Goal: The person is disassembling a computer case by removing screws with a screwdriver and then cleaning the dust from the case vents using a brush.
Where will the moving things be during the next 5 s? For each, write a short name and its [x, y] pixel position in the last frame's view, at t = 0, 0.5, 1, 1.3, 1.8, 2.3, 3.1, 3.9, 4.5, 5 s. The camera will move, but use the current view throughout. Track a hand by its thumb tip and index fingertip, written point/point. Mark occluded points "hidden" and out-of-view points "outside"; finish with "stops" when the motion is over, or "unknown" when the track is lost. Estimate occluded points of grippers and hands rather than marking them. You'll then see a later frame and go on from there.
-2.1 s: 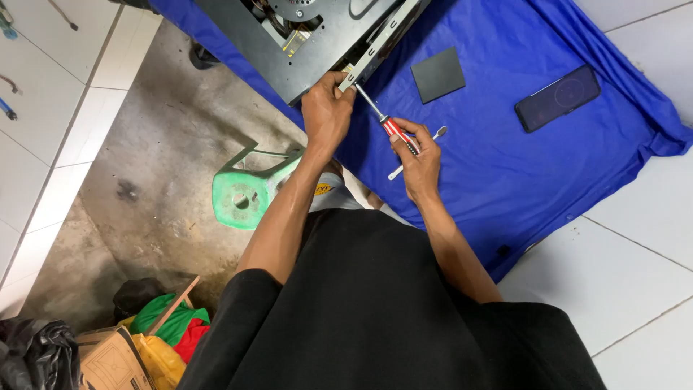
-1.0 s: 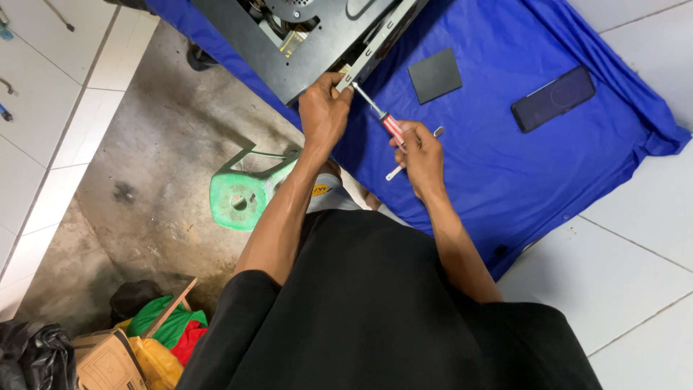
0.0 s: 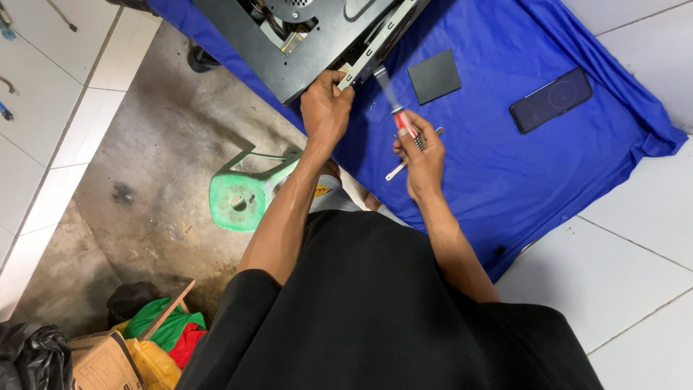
red and white striped screwdriver: [400, 114] [385, 80] [388, 79] [385, 77] [381, 91] [386, 120] [387, 120] [387, 121] [386, 121] [394, 115]
right hand: [399, 134]/[405, 114] [358, 84]/[361, 85] [361, 84]/[362, 83] [356, 84]/[357, 84] [369, 108]/[377, 86] [387, 138]/[389, 114] [388, 138]/[391, 115] [388, 138]/[390, 115] [387, 137]/[390, 114] [395, 137]/[402, 114]

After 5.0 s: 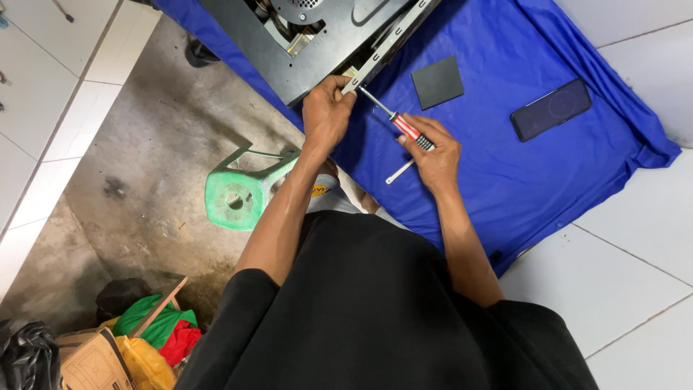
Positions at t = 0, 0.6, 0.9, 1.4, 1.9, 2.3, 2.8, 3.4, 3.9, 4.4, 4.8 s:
red and white striped screwdriver: [396, 118] [397, 116] [395, 119] [395, 120] [395, 115] [396, 122] [393, 93] [392, 86] [393, 89] [396, 89] [429, 127]
left hand: [352, 97]/[352, 88] [352, 99]/[352, 88] [350, 99]/[350, 87] [351, 98]/[350, 88] [350, 99]/[349, 88] [351, 100]/[352, 90] [350, 101]/[351, 90] [352, 100]/[351, 88] [352, 100]/[350, 88] [351, 101]/[349, 90] [266, 82]/[244, 71]
right hand: [397, 140]/[404, 117] [397, 132]/[415, 109] [401, 126]/[404, 117] [393, 132]/[405, 121] [391, 131]/[407, 109] [401, 129]/[405, 115] [361, 93]/[362, 94] [360, 91]/[362, 88] [360, 89]/[360, 89] [359, 94]/[366, 87] [425, 137]/[429, 140]

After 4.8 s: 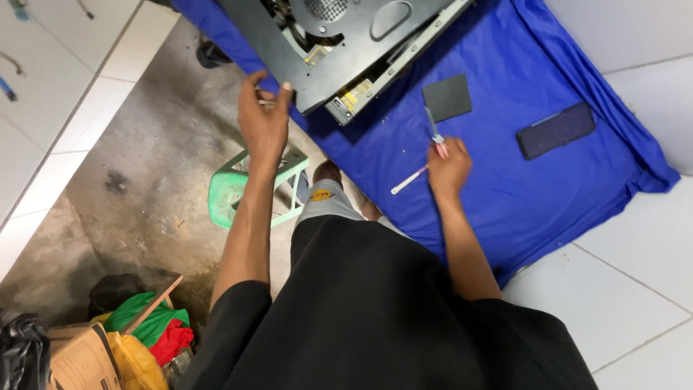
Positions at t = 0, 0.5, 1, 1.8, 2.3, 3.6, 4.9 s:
red and white striped screwdriver: [437, 139] [446, 121] [429, 44] [438, 171] [445, 195] [425, 192] [402, 140]
black vented case cover panel: [323, 38] [338, 39] [340, 28] [345, 36] [341, 55] stops
left hand: [284, 85]/[263, 73] [323, 100]/[307, 96] [330, 98]/[307, 89] [366, 111]/[343, 70] [398, 157]/[403, 152] [393, 171]/[389, 158] [353, 116]/[341, 75]
right hand: [433, 148]/[437, 151] [429, 131]/[431, 121] [392, 58]/[410, 48] [437, 184]/[441, 172] [443, 210]/[450, 193] [426, 203]/[426, 187] [404, 158]/[407, 137]

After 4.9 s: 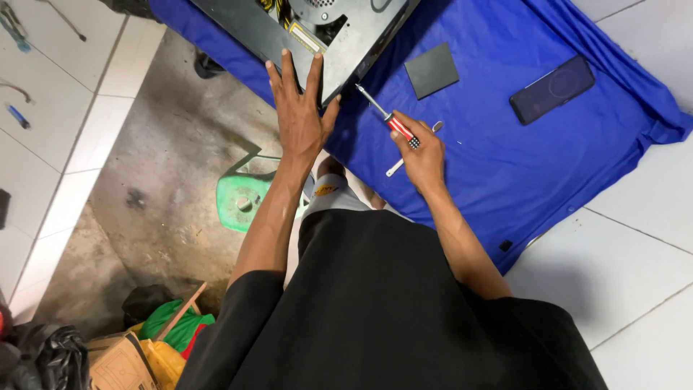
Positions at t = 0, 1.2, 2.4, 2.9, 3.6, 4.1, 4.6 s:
red and white striped screwdriver: [390, 118] [456, 153] [461, 167] [435, 160] [428, 166] [455, 169] [452, 176]
left hand: [337, 98]/[318, 56] [381, 142]/[379, 131] [390, 109]/[387, 106] [395, 133]/[396, 125] [392, 142]/[393, 133] [380, 156]/[379, 150] [401, 169]/[404, 164]
right hand: [394, 137]/[395, 113] [455, 165]/[463, 150] [462, 181]/[467, 165] [439, 175]/[440, 155] [432, 180]/[433, 161] [456, 185]/[461, 168] [453, 190]/[457, 175]

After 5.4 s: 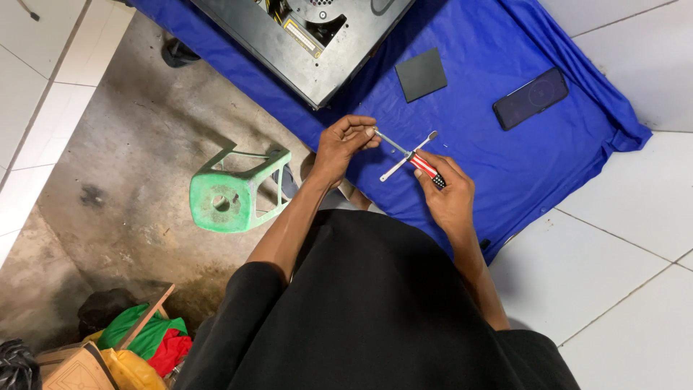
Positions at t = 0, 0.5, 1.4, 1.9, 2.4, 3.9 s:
red and white striped screwdriver: [413, 158] [414, 160] [396, 141] [377, 107] [379, 103] [382, 101]
small silver screw: [375, 130] [376, 133] [365, 110] [341, 76] stops
left hand: [371, 131]/[371, 121] [372, 135]/[374, 128] [365, 119]/[360, 103] [337, 82]/[310, 39] [337, 80]/[314, 38] [339, 77]/[315, 41]
right hand: [415, 171]/[415, 153] [416, 171]/[417, 154] [401, 158]/[402, 139] [383, 126]/[385, 103] [385, 119]/[385, 98] [388, 111]/[390, 100]

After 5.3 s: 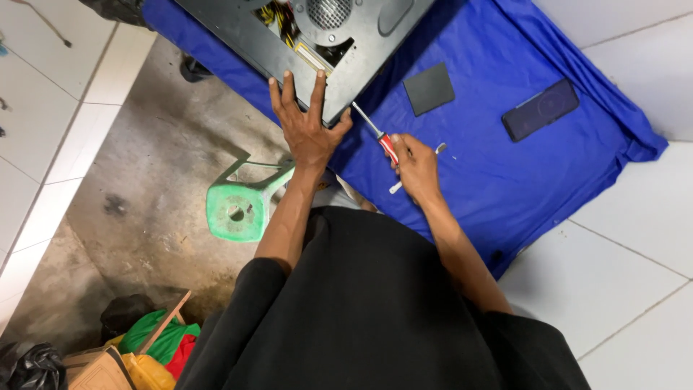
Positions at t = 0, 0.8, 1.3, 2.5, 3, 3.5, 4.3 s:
red and white striped screwdriver: [382, 139] [424, 162] [508, 120] outside outside [454, 3] [476, 90]
black vented case cover panel: [316, 38] [316, 38] [316, 38] outside outside [298, 16] [344, 53]
metal computer case: [324, 47] [324, 47] [324, 47] [335, 9] [313, 8] [301, 26] [348, 59]
small silver screw: [353, 103] [379, 133] [422, 102] stops
left hand: [350, 105]/[323, 74] [394, 129]/[399, 129] [472, 71]/[476, 86] [303, 96]/[305, 87] [221, 80]/[244, 69] [189, 59]/[175, 45] [375, 61]/[349, 22]
right hand: [393, 139]/[385, 149] [433, 167]/[427, 163] [512, 126]/[513, 116] outside outside [428, 25]/outside [459, 102]/[470, 80]

